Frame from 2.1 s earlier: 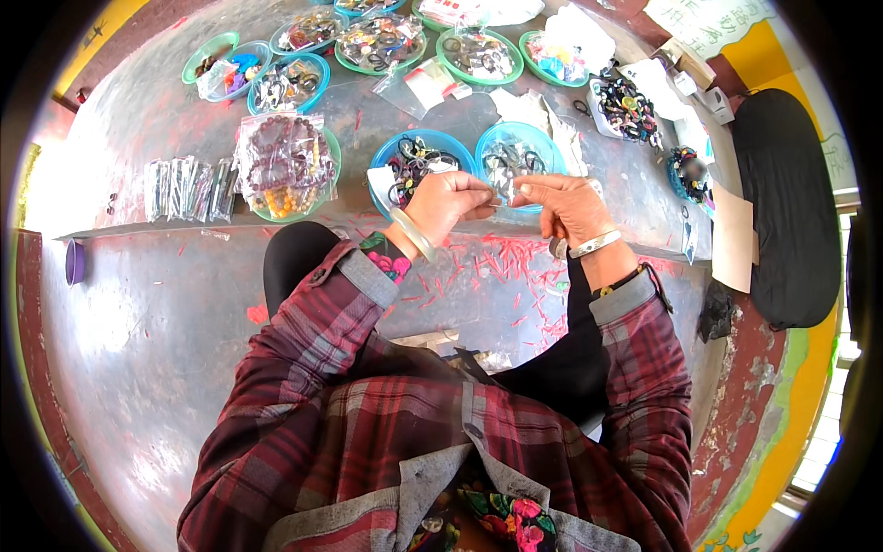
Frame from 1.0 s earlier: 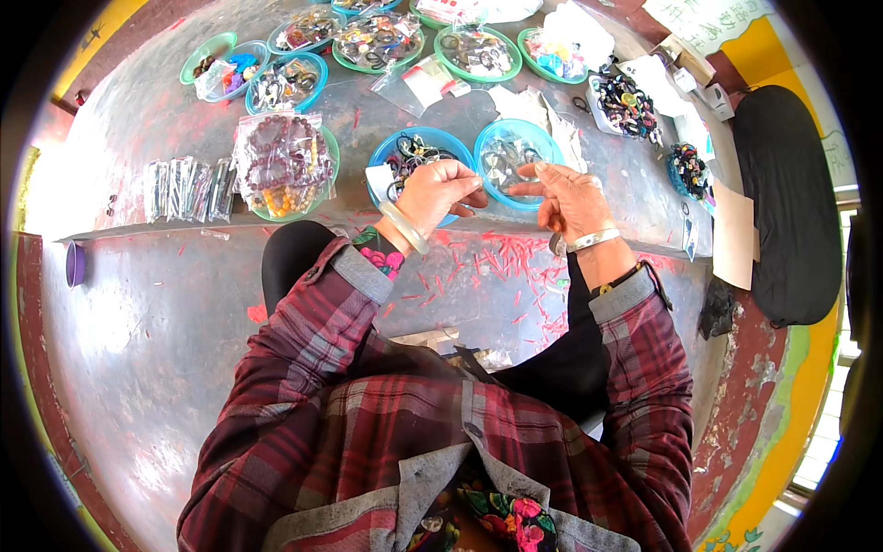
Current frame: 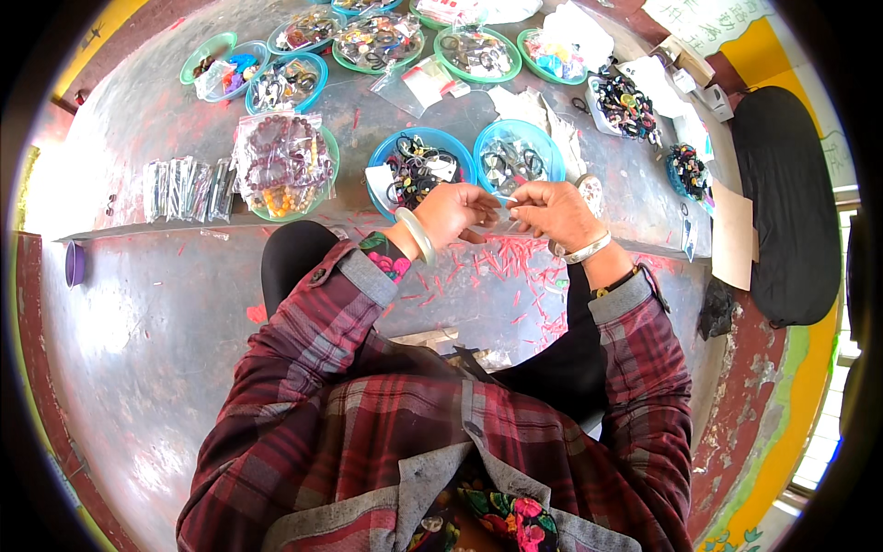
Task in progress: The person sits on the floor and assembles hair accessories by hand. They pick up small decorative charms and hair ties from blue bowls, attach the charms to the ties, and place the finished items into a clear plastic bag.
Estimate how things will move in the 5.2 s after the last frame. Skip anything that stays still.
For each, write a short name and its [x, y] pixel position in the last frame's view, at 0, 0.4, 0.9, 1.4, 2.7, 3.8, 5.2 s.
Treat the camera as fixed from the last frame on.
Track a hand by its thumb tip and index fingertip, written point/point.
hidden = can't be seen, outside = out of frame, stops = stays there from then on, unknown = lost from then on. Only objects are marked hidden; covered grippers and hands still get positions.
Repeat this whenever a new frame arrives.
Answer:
small clear plastic bag with red strip: [499, 213] [493, 212] [477, 196] [386, 112] [397, 127] [422, 126] [447, 175]
black hair tie with yellow star charm: hidden hidden hidden hidden [455, 205] [465, 119] [475, 156]
left hand: [490, 215]/[500, 207] [493, 198]/[502, 194] [481, 197]/[485, 197] [363, 110]/[373, 106] [385, 116]/[393, 118] [403, 122]/[416, 121] [436, 168]/[457, 165]
right hand: [515, 211]/[511, 207] [509, 212]/[505, 211] [498, 221]/[492, 214] [499, 164]/[490, 155] [447, 191]/[450, 195] [500, 112]/[483, 116] [498, 174]/[489, 160]

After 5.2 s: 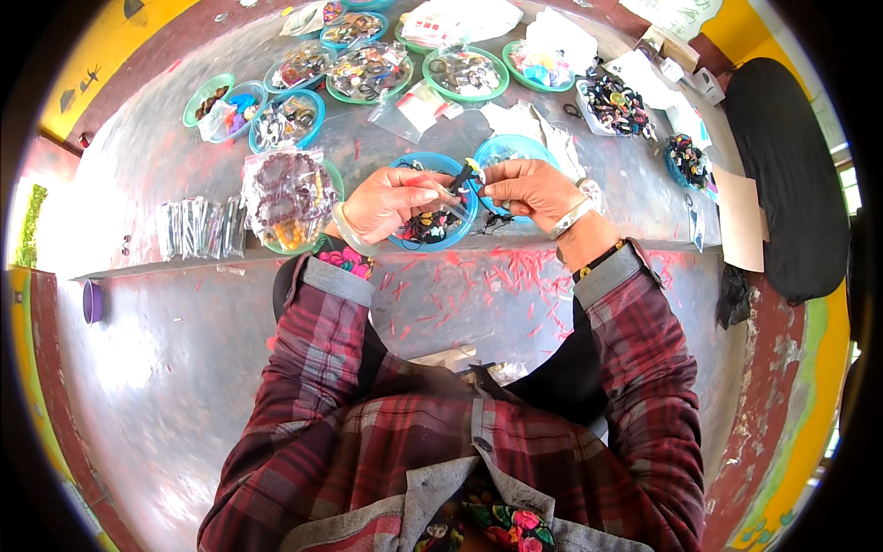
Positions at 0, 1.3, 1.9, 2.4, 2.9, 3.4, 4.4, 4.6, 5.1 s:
small clear plastic bag with red strip: [441, 196] [438, 197] [434, 202] [433, 199] [425, 178] [392, 170] [473, 209] [477, 221] [482, 234]
black hair tie with yellow star charm: [466, 175] [460, 176] [467, 187] [465, 184] [430, 149] [396, 141] [488, 177] [492, 202] [499, 221]
thin black hair tie: hidden [494, 204] [497, 214] [499, 214] [468, 193] hidden hidden hidden hidden
left hand: [430, 190]/[450, 185] [425, 183]/[440, 184] [432, 198]/[445, 197] [433, 195]/[446, 193] [393, 167]/[409, 159] [364, 160]/[374, 154] [478, 211]/[484, 204] [479, 226]/[488, 221] [482, 242]/[489, 240]
right hand: [491, 189]/[482, 177] [502, 164]/[496, 156] [500, 170]/[490, 160] [492, 170]/[485, 167] [473, 184]/[469, 180] [463, 168]/[457, 166] [502, 180]/[497, 170] [527, 184]/[516, 173] [510, 233]/[508, 223]

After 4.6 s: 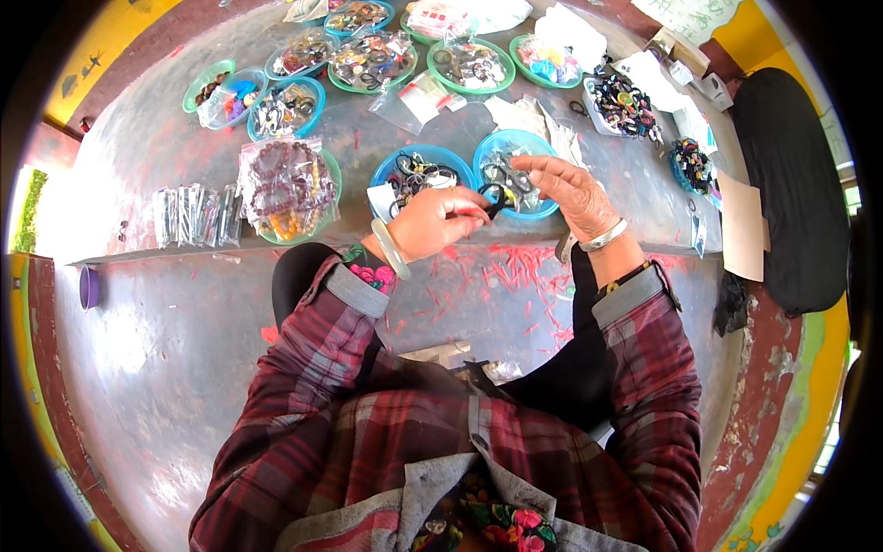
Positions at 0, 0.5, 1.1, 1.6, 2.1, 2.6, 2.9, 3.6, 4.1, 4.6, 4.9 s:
small clear plastic bag with red strip: [475, 219] [480, 232] [475, 212] [472, 223] [473, 237] [479, 244] stops
black hair tie with yellow star charm: [491, 200] [498, 220] [521, 202] [486, 215] [486, 228] [499, 239] [502, 237] [511, 252] stops
left hand: [477, 224]/[486, 220] [479, 240]/[486, 239] [470, 212]/[469, 217] [474, 217]/[468, 229] [480, 217]/[485, 218] [488, 230]/[496, 235] [485, 225]/[494, 231] [489, 229]/[495, 240] [486, 226]/[492, 237] [483, 221]/[493, 231] [485, 220]/[495, 229]
right hand: [528, 184]/[518, 172] [508, 232]/[507, 223] [530, 188]/[524, 187] [499, 220]/[501, 216] [495, 233]/[496, 226] [495, 234]/[500, 219] [505, 225]/[504, 213] [507, 229]/[509, 224] [500, 229]/[503, 224] [495, 228]/[502, 223] [493, 231]/[496, 225]

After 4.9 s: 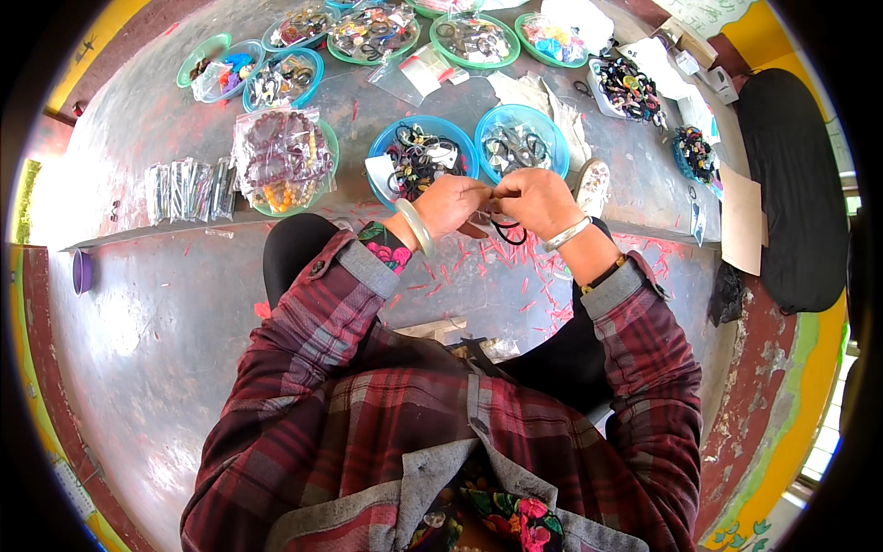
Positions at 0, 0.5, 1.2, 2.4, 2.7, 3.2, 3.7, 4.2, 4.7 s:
small clear plastic bag with red strip: [480, 218] [480, 216] [479, 210] [480, 191] stops
black hair tie with yellow star charm: [508, 225] [504, 220] [503, 212] [505, 196] [502, 196] [500, 204] [503, 194] stops
left hand: [489, 192]/[499, 202] [488, 191]/[497, 198] [484, 181]/[497, 181] [480, 165]/[497, 159] [479, 164]/[496, 159] [488, 176]/[497, 172] [485, 173]/[494, 172] [487, 171]/[494, 169] [481, 170]/[490, 176]
right hand: [496, 203]/[499, 197] [499, 199]/[498, 194] [501, 185]/[499, 170] [513, 177]/[511, 167] [508, 188]/[502, 180] [502, 187]/[496, 184] [507, 179]/[504, 184] stops

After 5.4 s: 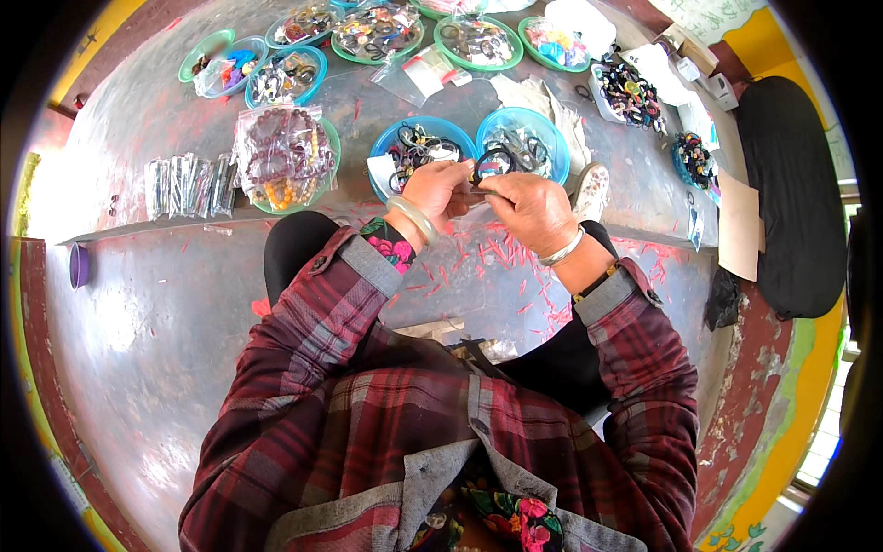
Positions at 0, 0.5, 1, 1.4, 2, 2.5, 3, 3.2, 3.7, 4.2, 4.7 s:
black hair tie with yellow star charm: [493, 168] [495, 170] [499, 173] [505, 212] [520, 180] [510, 186] [511, 189] [509, 187] [502, 192] [505, 189] [495, 189]
left hand: [470, 161]/[467, 175] [473, 164]/[474, 176] [480, 162]/[478, 177] [494, 180]/[493, 188] [482, 172]/[478, 168] [490, 175]/[492, 174] [494, 178]/[493, 172] [492, 176]/[490, 168] [485, 179]/[482, 167] [483, 179]/[482, 194] [476, 179]/[478, 194]
right hand: [495, 194]/[487, 186] [489, 202]/[489, 196] [507, 175]/[514, 151] [496, 203]/[497, 198] [523, 161]/[516, 160] [512, 169]/[506, 163] [514, 175]/[507, 169] [512, 178]/[506, 171] [504, 186]/[498, 178] [506, 179]/[505, 170] [505, 185]/[493, 169]

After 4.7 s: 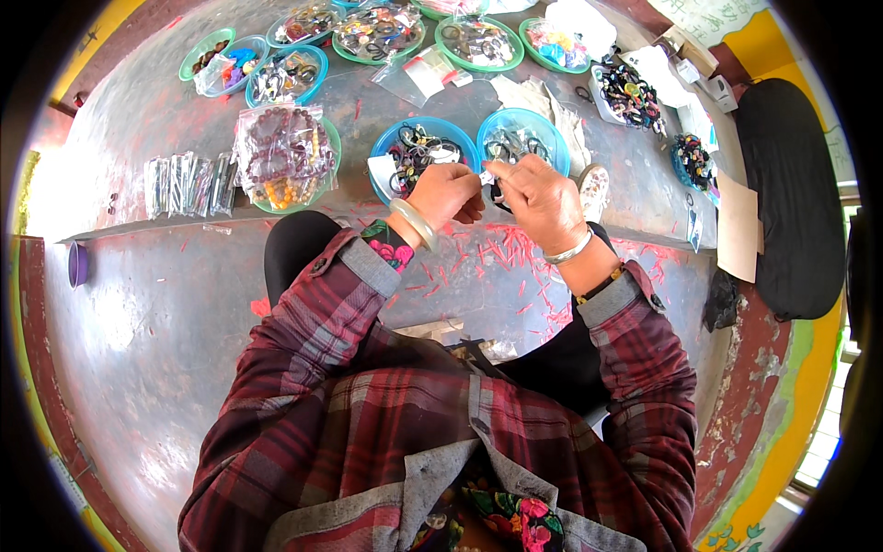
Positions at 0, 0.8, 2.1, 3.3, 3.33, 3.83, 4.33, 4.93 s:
black hair tie with yellow star charm: [497, 190] [500, 189] [505, 193] [503, 198] [503, 198] [507, 201] [505, 186] [516, 185]
right hand: [507, 186]/[496, 170] [515, 196]/[512, 191] [500, 189]/[506, 178] [499, 190]/[499, 183] [499, 191]/[499, 183] [503, 189]/[501, 188] [499, 190]/[500, 169] [515, 181]/[507, 168]

